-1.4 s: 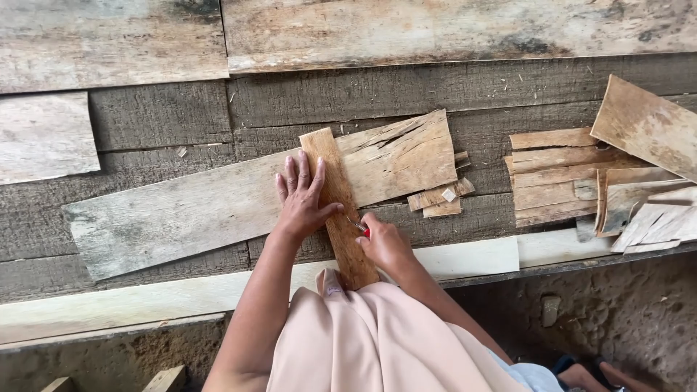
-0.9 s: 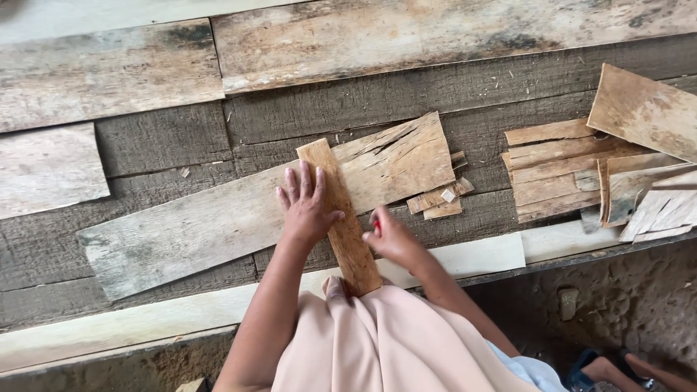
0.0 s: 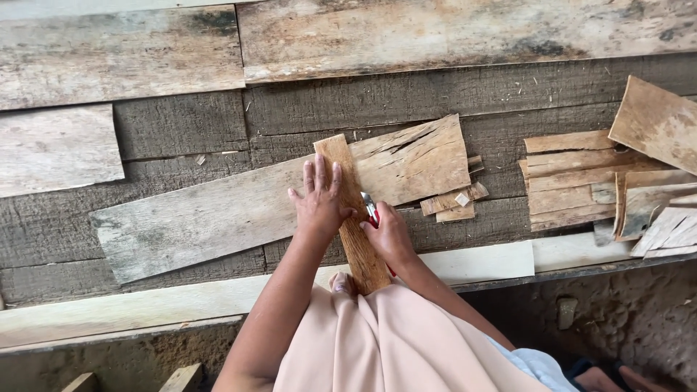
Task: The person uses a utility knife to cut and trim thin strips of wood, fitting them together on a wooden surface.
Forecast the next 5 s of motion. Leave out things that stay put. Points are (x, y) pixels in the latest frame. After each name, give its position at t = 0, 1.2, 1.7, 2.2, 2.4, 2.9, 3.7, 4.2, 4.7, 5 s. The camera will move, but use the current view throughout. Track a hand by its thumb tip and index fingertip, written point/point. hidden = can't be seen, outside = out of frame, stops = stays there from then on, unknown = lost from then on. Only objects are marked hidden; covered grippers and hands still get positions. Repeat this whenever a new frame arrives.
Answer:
red utility knife: (374, 219) hidden hidden hidden hidden hidden (402, 280) (388, 194) (483, 189) (494, 199)
brown wooden straightedge: (352, 215) (350, 216) (352, 215) (351, 214) (351, 214) (351, 214) (351, 213) (351, 215) (353, 215) (371, 230)
pale grey veneer strip: (245, 210) (237, 210) (236, 211) (237, 212) (239, 212) (233, 215) (233, 213) (222, 219) stops
left hand: (356, 212)/(335, 165) (352, 216)/(336, 166) (350, 214)/(336, 166) (351, 213)/(336, 165) (354, 214)/(336, 166) (352, 217)/(336, 168) (353, 216)/(337, 165) (352, 213)/(336, 166) (358, 214)/(338, 163) (388, 200)/(372, 167)
right hand: (361, 225)/(374, 218) (354, 170)/(359, 170) (351, 174)/(357, 170) (368, 214)/(372, 214) (373, 232)/(377, 233) (356, 168)/(360, 163) (370, 223)/(374, 220) (384, 197)/(389, 198) (465, 177)/(475, 174) (477, 178)/(486, 173)

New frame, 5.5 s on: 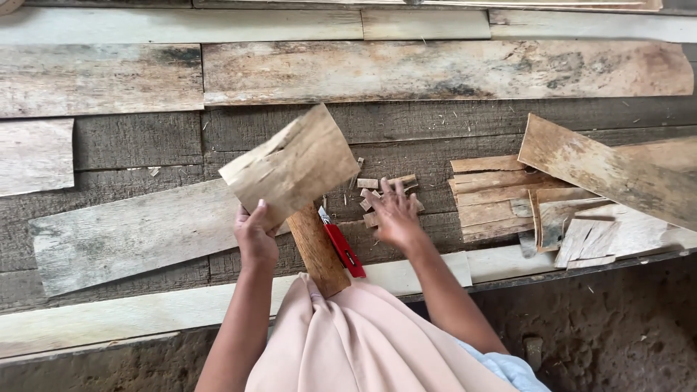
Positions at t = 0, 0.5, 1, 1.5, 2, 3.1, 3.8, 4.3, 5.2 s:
short cracked veneer piece: (290, 167) (302, 180) (320, 189) (290, 183) (281, 190) (431, 180) (550, 226) (565, 221) (578, 225)
bunch of small wood scraps: (387, 196) (382, 205) (369, 192) (303, 172) (290, 175) (449, 175) (573, 224) (589, 221) (595, 223)
left hand: (262, 201)/(255, 195) (274, 205)/(265, 196) (289, 207)/(284, 198) (256, 207)/(249, 197) (246, 212)/(241, 206) (400, 207)/(395, 192) (500, 263)/(507, 245) (576, 254)/(559, 239) (478, 230)/(483, 215)
right hand: (380, 237)/(366, 195) (389, 231)/(378, 212) (382, 192)/(378, 185) (385, 196)/(370, 184) (360, 188)/(358, 181) (436, 209)/(439, 207) (552, 255)/(558, 255) (578, 252)/(584, 257) (510, 211)/(521, 200)

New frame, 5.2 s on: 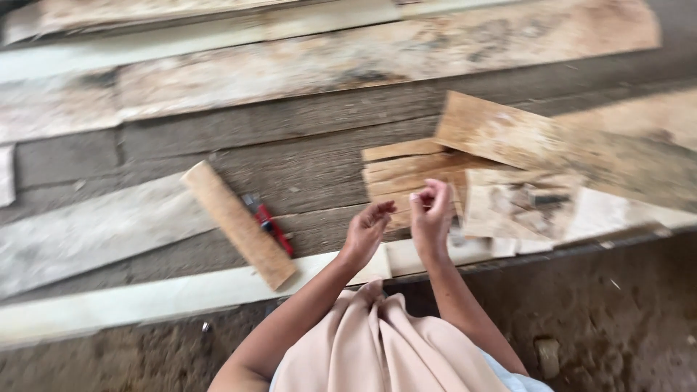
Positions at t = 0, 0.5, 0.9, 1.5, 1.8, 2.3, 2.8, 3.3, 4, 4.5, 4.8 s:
red utility knife: (270, 225) (253, 200) (327, 203) (339, 204) stops
brown wooden straightedge: (240, 224) (235, 208) (307, 219) (293, 224) stops
pale grey veneer strip: (98, 232) (98, 232) (124, 226) (83, 177) (154, 148) (156, 150) (153, 154) (161, 153) (149, 159) (151, 160) (153, 154)
left hand: (392, 219)/(397, 202) (180, 219)/(180, 207) (141, 206)/(134, 185) (66, 162)/(43, 136) (71, 171)/(49, 146) (89, 160)/(72, 145) (89, 165)/(74, 151) (88, 165)/(71, 151) (90, 167)/(73, 147) (96, 169)/(83, 143) (102, 167)/(83, 139)
right hand: (416, 196)/(428, 183) (248, 242)/(243, 202) (322, 239)/(313, 204) (205, 162)/(208, 137) (271, 146)/(281, 122) (260, 140)/(268, 114) (247, 141)/(255, 116) (255, 142)/(269, 123) (242, 144)/(255, 123) (245, 143)/(252, 115) (140, 165)/(143, 132)

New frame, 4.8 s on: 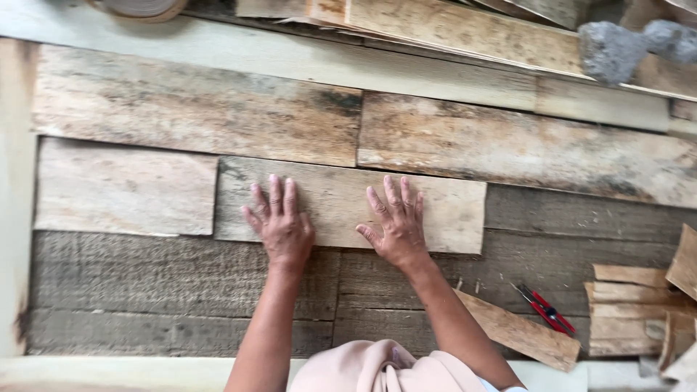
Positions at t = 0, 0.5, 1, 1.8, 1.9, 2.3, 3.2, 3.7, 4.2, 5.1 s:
red utility knife: (548, 311) (548, 311) (548, 311) (548, 311) (548, 311) (548, 311) (531, 299) (579, 336) outside outside
brown wooden straightedge: (514, 331) (514, 331) (514, 331) (514, 331) (514, 331) (514, 331) (514, 331) (505, 336) (494, 326) (502, 324)
pale grey veneer strip: (351, 205) (366, 205) (359, 206) (333, 212) (331, 212) (329, 204) (299, 167) stops
tan veneer sheet with dark green end: (684, 261) (684, 261) (684, 261) (684, 261) (684, 261) (684, 261) (684, 261) (684, 261) (684, 261) outside
left hand: (300, 214)/(292, 180) (292, 200)/(252, 176) (290, 201)/(248, 177) (322, 199)/(307, 172) (321, 199)/(307, 173) (322, 200)/(306, 172) (419, 273)/(433, 261) (471, 338)/(507, 313) (467, 333)/(480, 289) (665, 268)/(652, 254)
right hand: (356, 229)/(368, 190) (348, 229)/(359, 189) (347, 227)/(360, 186) (345, 253)/(355, 193) (346, 254)/(355, 192) (396, 219)/(408, 197) (525, 312)/(538, 289) (557, 331)/(566, 323) outside outside

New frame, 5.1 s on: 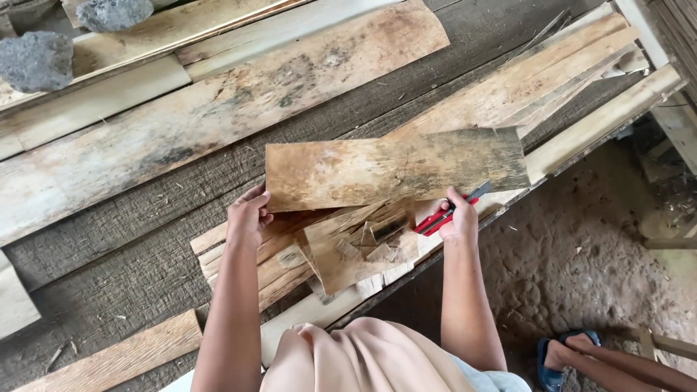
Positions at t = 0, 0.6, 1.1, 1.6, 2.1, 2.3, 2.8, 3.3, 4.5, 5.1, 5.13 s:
red utility knife: (446, 213) (490, 216) (470, 248) (455, 257) (434, 279) (426, 276) (417, 267) (450, 224) (327, 93) (374, 136) (374, 136)
tan veneer sheet with dark green end: (396, 170) (419, 209) (414, 217) (418, 216) (423, 199) (422, 196) (387, 187) (421, 158) (324, 24) (323, 31) (323, 31)
stack of short veneer offcuts: (376, 279) (376, 279) (390, 276) (390, 279) (394, 282) (391, 288) (389, 278) (409, 257) (296, 88) stops
long veneer strip with knot hole: (468, 109) (468, 109) (468, 109) (468, 109) (468, 109) (468, 109) (468, 109) (468, 109) (468, 109) (415, 138) (416, 137)
left hand: (268, 196)/(264, 188) (276, 191)/(295, 191) (383, 234)/(358, 194) (378, 237)/(362, 205) (379, 231)/(361, 202) (372, 233)/(359, 206) (347, 242)/(328, 208) (376, 207)/(352, 174) (329, 208)/(313, 183) (319, 201)/(308, 188) (317, 199)/(306, 186)
right hand: (451, 184)/(454, 196) (490, 190)/(495, 202) (446, 226)/(453, 235) (430, 235)/(445, 239) (438, 248)/(427, 249) (419, 251)/(415, 251) (404, 233)/(406, 231) (435, 212)/(433, 212) (321, 65)/(329, 77) (375, 152)/(370, 144) (374, 150)/(368, 138)

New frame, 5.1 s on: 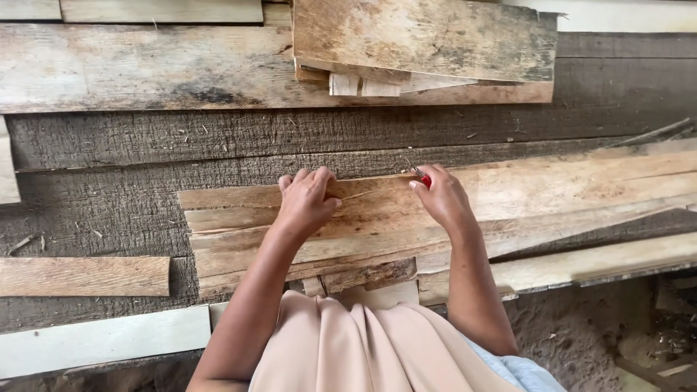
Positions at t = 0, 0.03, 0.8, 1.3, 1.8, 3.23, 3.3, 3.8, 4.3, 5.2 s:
red utility knife: (424, 179) (423, 179) (449, 236) (462, 160) (428, 78) (433, 273) (435, 276) (470, 229) (490, 243) (486, 240)
long veneer strip with knot hole: (463, 196) (466, 199) (448, 228) (448, 99) outside (401, 51) stops
long wide beige veneer sheet: (490, 234) (490, 234) (490, 234) (490, 234) (490, 234) (478, 229) (475, 228) (459, 163) (498, 177) (484, 171)
long reddish split veneer strip: hidden hidden (326, 269) (326, 269) (326, 269) (326, 269) (326, 269) (326, 269) (446, 256) (444, 265)
left hand: (335, 210)/(330, 191) (333, 208)/(329, 190) (280, 195)/(280, 184) (310, 129)/(312, 97) (320, 80)/(313, 39) (307, 188)/(301, 182) (294, 188)/(289, 183) (357, 248)/(363, 232) (397, 221)/(388, 204) (410, 234)/(391, 213)
right hand: (414, 186)/(413, 175) (414, 185)/(415, 168) (452, 201)/(458, 210) (476, 127)/(478, 135) (438, 37)/(437, 50) (408, 255)/(410, 258) (424, 250)/(424, 253) (481, 198)/(483, 207) (490, 214)/(494, 224) (485, 212)/(490, 221)

